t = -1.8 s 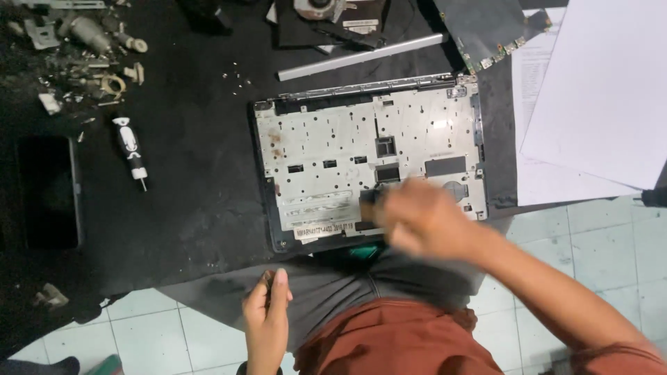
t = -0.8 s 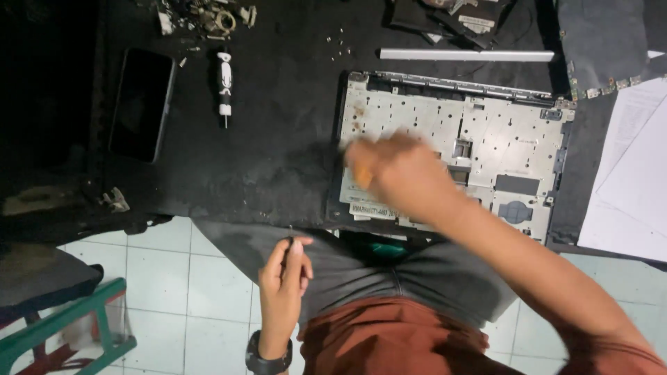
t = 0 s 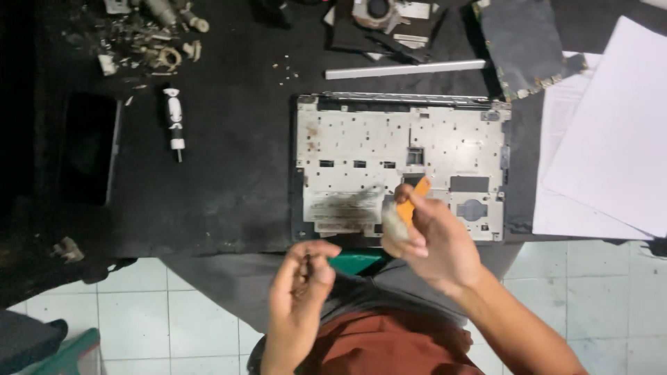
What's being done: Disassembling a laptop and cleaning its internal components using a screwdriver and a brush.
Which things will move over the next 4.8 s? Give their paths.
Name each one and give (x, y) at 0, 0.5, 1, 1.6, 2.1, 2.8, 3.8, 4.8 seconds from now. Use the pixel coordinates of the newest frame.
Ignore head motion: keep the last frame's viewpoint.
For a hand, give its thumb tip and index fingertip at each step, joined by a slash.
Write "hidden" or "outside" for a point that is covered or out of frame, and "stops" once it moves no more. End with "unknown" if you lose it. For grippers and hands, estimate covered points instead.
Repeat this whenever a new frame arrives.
orange-handled brush: (406, 206) (409, 216) (388, 205) (517, 136) (498, 122) (435, 97) (440, 102) (546, 165)
slim black screwdriver: (304, 273) (373, 235) (356, 216) (429, 246) (421, 240) (410, 252) (415, 281) (277, 268)
left hand: (325, 263)/(336, 254) (402, 236)/(396, 240) (386, 211)/(385, 218) (488, 277)/(455, 218) (459, 235)/(440, 225) (448, 265)/(426, 252) (448, 289)/(427, 282) (266, 268)/(290, 269)
right hand: (411, 198)/(404, 210) (422, 205)/(411, 212) (403, 196)/(401, 216) (512, 137)/(528, 154) (488, 129)/(504, 142) (451, 109)/(458, 119) (477, 102)/(486, 109) (553, 181)/(522, 188)

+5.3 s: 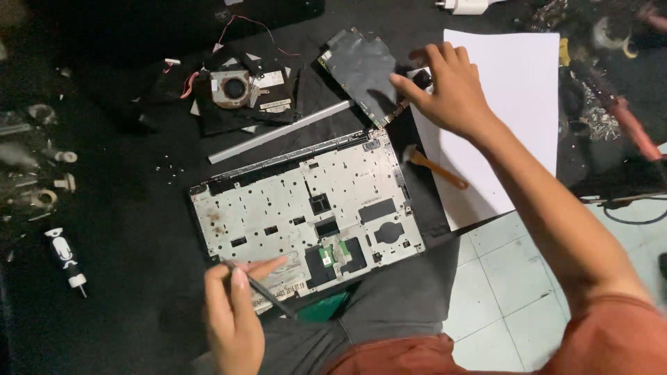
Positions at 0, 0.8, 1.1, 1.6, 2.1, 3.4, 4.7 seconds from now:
slim black screwdriver: (263, 292) (272, 271) (276, 268) (267, 271) (319, 251) (309, 233) (358, 122)
green motherboard with black backing: (370, 75) (355, 100) (352, 200) (366, 189) (361, 191) (355, 177) (350, 182)
left hand: (237, 273)/(247, 279) (244, 256)/(249, 266) (249, 252)/(251, 267) (250, 255)/(258, 258) (338, 242)/(307, 212) (329, 220)/(297, 191) (362, 128)/(360, 131)
right hand: (393, 79)/(410, 61) (390, 112)/(403, 106) (383, 209)/(385, 209) (414, 191)/(417, 186) (408, 200)/(416, 185) (402, 179)/(411, 168) (378, 145)/(375, 141)

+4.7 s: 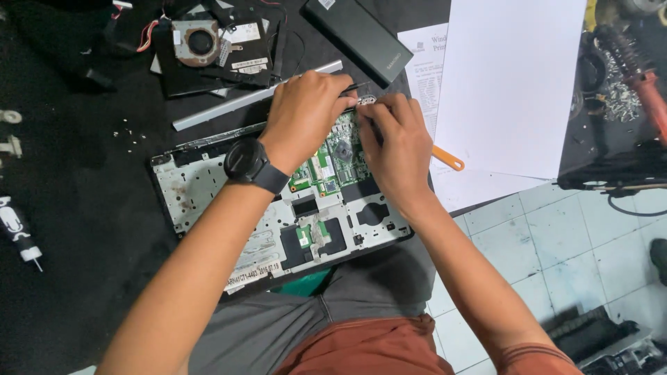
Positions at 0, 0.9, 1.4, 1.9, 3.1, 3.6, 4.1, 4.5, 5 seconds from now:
slim black screwdriver: (344, 90) (341, 92) (341, 88) (332, 84) (339, 81) (345, 79) (296, 131) (320, 226) (329, 243)
green motherboard with black backing: (333, 158) (332, 156) (332, 156) (332, 156) (333, 155) (333, 154) (302, 170) stops
left hand: (348, 97)/(346, 100) (349, 99)/(329, 107) (350, 100)/(342, 103) (353, 98)/(348, 108) (351, 101)/(347, 103) (344, 101)/(347, 102) (339, 136)/(317, 159) (361, 235)/(328, 235) (377, 256)/(337, 258)
right hand: (365, 118)/(362, 113) (390, 135)/(360, 108) (390, 135)/(359, 108) (391, 143)/(363, 109) (387, 137)/(359, 111) (390, 134)/(361, 113) (564, 61)/(490, 4) (407, 76)/(327, 29) (385, 38)/outside

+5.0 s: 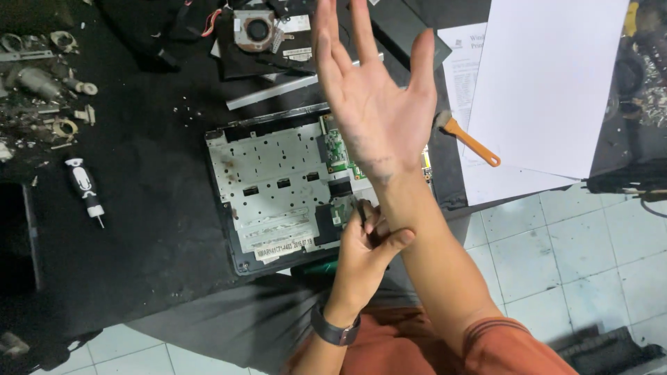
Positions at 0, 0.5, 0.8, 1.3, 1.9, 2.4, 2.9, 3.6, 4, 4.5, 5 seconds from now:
slim black screwdriver: (364, 219) (236, 206) (193, 190) (293, 186) (383, 183) (384, 182) (413, 186) (476, 214) (488, 244) (480, 242) (519, 277)
tiny screw: hidden hidden hidden hidden hidden hidden (141, 101) (377, 246) (382, 257) (377, 250) (405, 273)
left hand: (410, 233)/(370, 234) (151, 203)/(196, 192) (108, 186)/(150, 186) (328, 237)/(361, 231) (150, 121)/(153, 117) (179, 108)/(172, 109) (122, 86)/(128, 91) (382, 253)/(348, 226) (383, 261)/(351, 238) (381, 254)/(348, 228) (393, 289)/(352, 237)
right hand: (434, 26)/outside (431, 58)/(390, 50) (398, 83)/(343, 77) (350, 262)/(337, 238) (383, 197)/(375, 180) (375, 203)/(369, 189) (393, 206)/(399, 192) (476, 222)/(561, 190) (484, 245)/(570, 236) (473, 242)/(555, 233) (528, 302)/(568, 277)

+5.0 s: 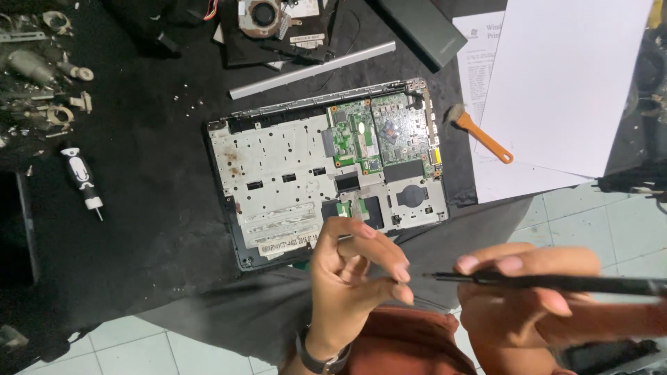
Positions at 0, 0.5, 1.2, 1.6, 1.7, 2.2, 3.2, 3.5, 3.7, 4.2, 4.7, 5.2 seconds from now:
slim black screwdriver: (547, 283) (526, 317) (523, 323) (519, 321) (519, 314) (503, 275) (356, 73) (347, 77) (343, 84) stops
tiny screw: (424, 275) (397, 304) (395, 306) (390, 293) (388, 286) (376, 270) hidden hidden hidden hidden hidden hidden
left hand: (413, 292)/(370, 237) (406, 318)/(362, 255) (401, 314)/(359, 259) (396, 297)/(356, 248) (395, 291)/(355, 243) (386, 271)/(351, 232) (376, 201)/(362, 157) (375, 199)/(359, 165) (375, 200)/(361, 157) (372, 198)/(361, 167) stops
right hand: (556, 309)/(603, 285) (566, 349)/(534, 306) (562, 348)/(510, 311) (544, 347)/(498, 310) (531, 346)/(522, 302) (455, 278)/(487, 262) (346, 85)/(380, 40) (340, 91)/(363, 53) (341, 96)/(353, 61) (328, 107)/(353, 63) (330, 102)/(359, 61) (331, 102)/(355, 63)

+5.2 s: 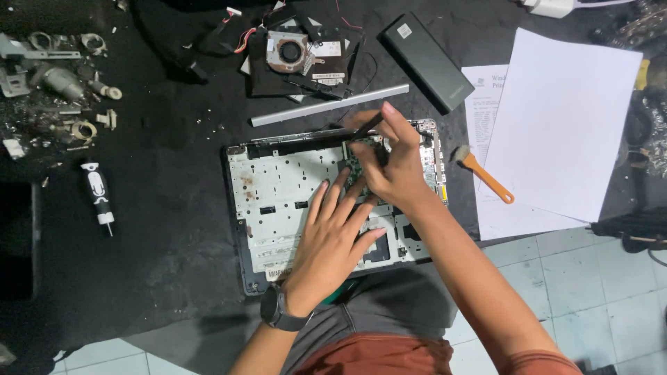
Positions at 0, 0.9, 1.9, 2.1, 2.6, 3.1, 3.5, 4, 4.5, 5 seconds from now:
slim black screwdriver: (366, 127) (362, 129) (361, 129) (360, 127) (362, 126) (363, 127) (505, 142) outside outside outside
tiny screw: hidden hidden hidden hidden hidden (194, 112) (328, 220) (468, 344) (457, 343) (458, 339)
left hand: (383, 230)/(376, 200) (383, 229)/(373, 204) (195, 129)/(192, 121) (202, 125)/(193, 119) (210, 119)/(198, 123) (195, 119)/(193, 123) (321, 216)/(318, 219) (473, 338)/(434, 301) (462, 347)/(424, 308) (463, 345)/(427, 305)
right hand: (352, 140)/(384, 111) (356, 137)/(377, 112) (356, 132)/(376, 99) (355, 133)/(376, 98) (355, 132)/(372, 99) (353, 136)/(376, 101) (445, 152)/(592, 120) outside outside/(529, 373) outside

